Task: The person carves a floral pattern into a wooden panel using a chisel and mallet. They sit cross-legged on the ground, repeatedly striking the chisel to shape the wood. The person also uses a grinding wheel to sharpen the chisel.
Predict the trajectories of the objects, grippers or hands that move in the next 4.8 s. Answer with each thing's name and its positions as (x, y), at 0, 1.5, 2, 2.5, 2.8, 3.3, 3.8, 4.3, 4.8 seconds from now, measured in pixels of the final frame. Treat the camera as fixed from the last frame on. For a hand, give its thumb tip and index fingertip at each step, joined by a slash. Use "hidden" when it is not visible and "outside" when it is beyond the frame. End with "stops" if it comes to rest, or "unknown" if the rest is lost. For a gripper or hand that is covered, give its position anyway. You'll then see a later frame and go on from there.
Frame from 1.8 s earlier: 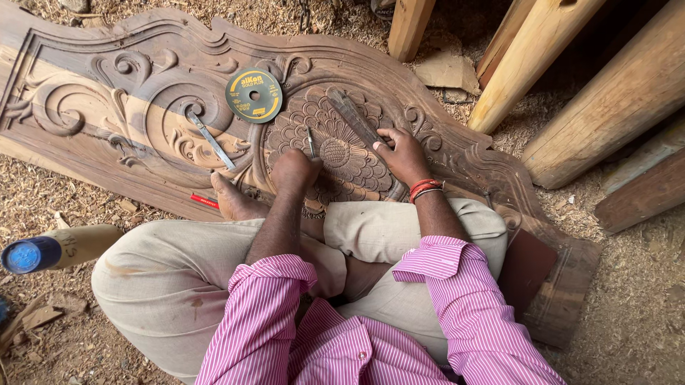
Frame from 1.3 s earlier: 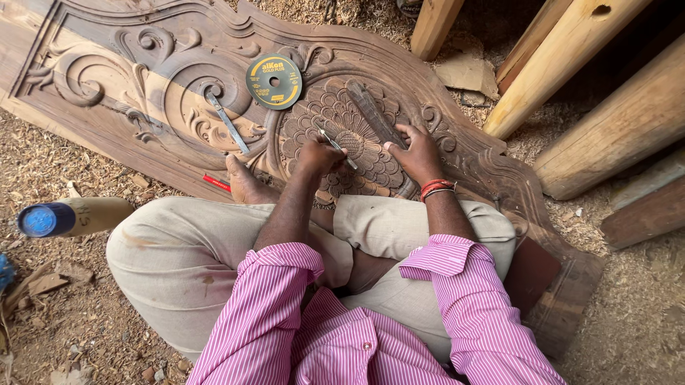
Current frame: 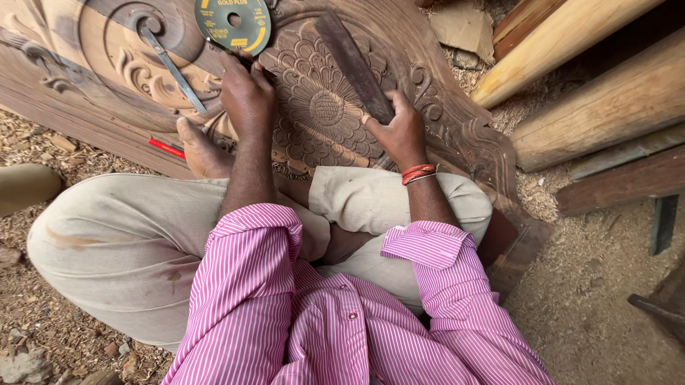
dark wooden mallet stick: (355, 68) (289, 23) (277, 15) (265, 24) (267, 26) (270, 29) (290, 32) (412, 106) (410, 115)
thin steel chisel: (238, 57) (242, 54) (243, 52) (243, 56) (250, 59) (256, 64) (259, 62) (204, 63) (186, 73)
left hand: (256, 65)/(235, 54) (254, 63)/(245, 53) (254, 63)/(244, 52) (255, 65)/(242, 53) (255, 65)/(238, 50) (259, 66)/(245, 55) (265, 62)/(256, 53) (218, 63)/(209, 59) (209, 97)/(197, 89)
right hand: (366, 117)/(384, 98) (301, 31)/(296, 20) (305, 21)/(272, 7) (284, 34)/(271, 7) (296, 26)/(260, 5) (298, 37)/(262, 0) (310, 69)/(304, 11) (391, 125)/(396, 118) (406, 130)/(398, 129)

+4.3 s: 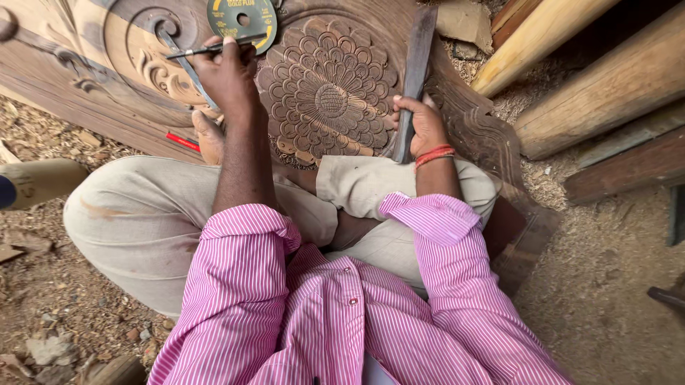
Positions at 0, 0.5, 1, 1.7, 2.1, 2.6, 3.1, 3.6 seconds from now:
dark wooden mallet stick: (415, 80) (413, 86) (427, 106) (401, 176) (396, 160) (401, 129) (392, 121) (388, 116)
thin steel chisel: (216, 47) (200, 54) (196, 55) (219, 93) (215, 141) stops
thin dark steel chisel: hidden hidden hidden hidden (267, 98) (252, 66) (243, 74) (247, 58)
red pencil: (185, 142) (185, 142) (185, 142) (185, 142) (283, 83) (263, 67) (196, 72) (196, 72)
left hand: (230, 38)/(221, 35) (222, 64)/(211, 59) (222, 82)/(208, 80) (233, 121)/(226, 117) (273, 113)/(266, 113) (263, 81)/(249, 90) (228, 51)/(238, 52) (256, 56)/(245, 54)
right hand: (395, 99)/(400, 93) (409, 102)/(402, 102) (414, 150)/(409, 130) (395, 216)/(394, 183) (380, 198)/(386, 169) (382, 165)/(392, 139) (373, 154)/(389, 126) (369, 154)/(391, 122)

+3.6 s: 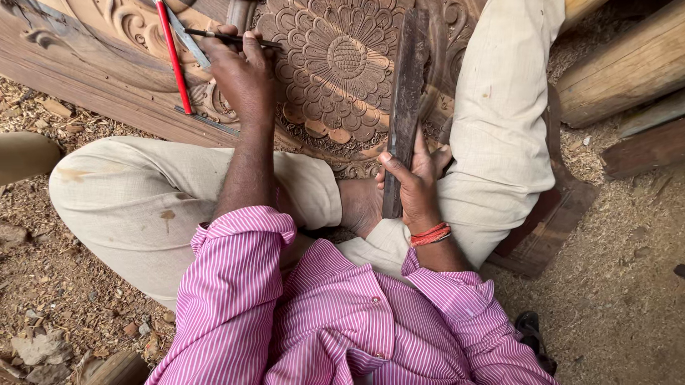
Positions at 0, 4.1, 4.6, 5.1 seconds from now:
dark wooden mallet stick: (405, 110) hidden (389, 89) (404, 98)
thin dark steel chisel: (233, 37) (258, 51) (253, 61) (249, 72)
left hand: (245, 34)/(231, 32) (261, 38)/(254, 42) (260, 30)/(254, 31) (264, 63)/(257, 63)

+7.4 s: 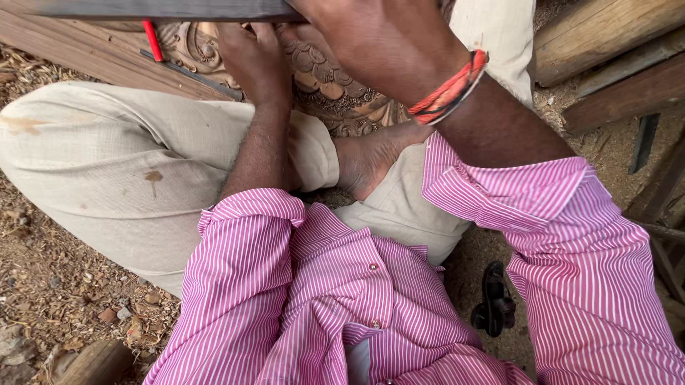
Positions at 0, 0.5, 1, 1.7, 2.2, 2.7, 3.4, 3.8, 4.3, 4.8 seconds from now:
dark wooden mallet stick: hidden hidden hidden (415, 60) (405, 67) (410, 60) (309, 164) (297, 135) (307, 140) (337, 118)
thin dark steel chisel: hidden (249, 26) (251, 37) (254, 52) (259, 50) (259, 47) (268, 59) (267, 53) (265, 62) (265, 51)
left hand: (251, 10)/(241, 9) (261, 13)/(261, 29) (272, 15)/(269, 19) (267, 39)/(266, 27) (273, 38)/(276, 30) (275, 36)/(281, 32) (282, 45)/(286, 34) (282, 46)/(284, 35) (277, 48)/(274, 34) (274, 42)/(270, 29)

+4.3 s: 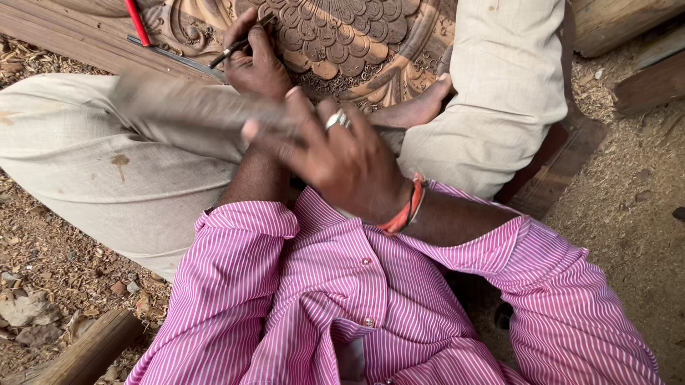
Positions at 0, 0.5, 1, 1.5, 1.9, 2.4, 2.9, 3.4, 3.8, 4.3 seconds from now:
dark wooden mallet stick: (241, 120) (279, 95) (264, 111) (278, 92) (324, 60) (407, 65) (408, 69) (342, 178) (358, 157) (368, 131)
thin dark steel chisel: (242, 42) (242, 30) (239, 37) (247, 27) (234, 16) (260, 43) (286, 71) (296, 75) stops
left hand: (253, 25)/(248, 11) (250, 20)/(244, 6) (254, 17)/(250, 2) (255, 15)/outside outside/(270, 6) unknown
right hand: (293, 134)/(248, 117) (315, 124)/(268, 104) (316, 124)/(266, 108) (319, 119)/(281, 101) (353, 106)/(366, 58) (404, 85)/(395, 79) (391, 89)/(395, 77) (383, 158)/(383, 149) (395, 134)/(396, 126) (392, 116)/(409, 120)

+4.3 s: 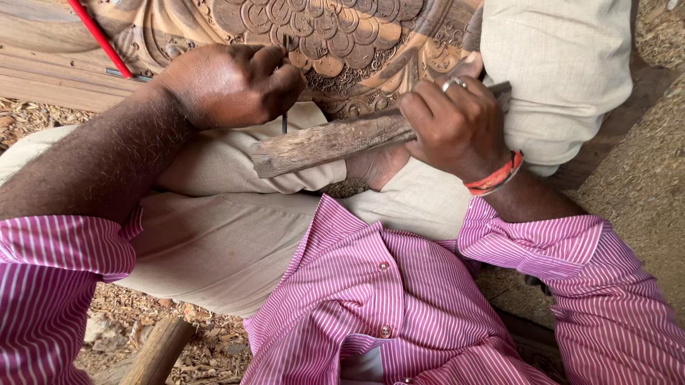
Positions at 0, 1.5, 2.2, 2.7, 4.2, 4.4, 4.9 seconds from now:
dark wooden mallet stick: (375, 132) (407, 165) (398, 178) (354, 173) (332, 161) (335, 141) (333, 175)
thin dark steel chisel: (286, 86) (311, 146) (269, 123) (285, 88) (274, 85) stops
left hand: (293, 89)/(282, 66) (312, 141)/(316, 121) (279, 116)/(274, 96) (288, 95)/(288, 71) (263, 94)/(284, 80) (262, 95)/(283, 83) (271, 85)/(289, 73)
right hand: (400, 111)/(419, 112) (425, 151)/(454, 146) (425, 162)/(428, 146) (384, 139)/(375, 133) (354, 139)/(360, 123) (363, 130)/(365, 119) (366, 134)/(370, 134)

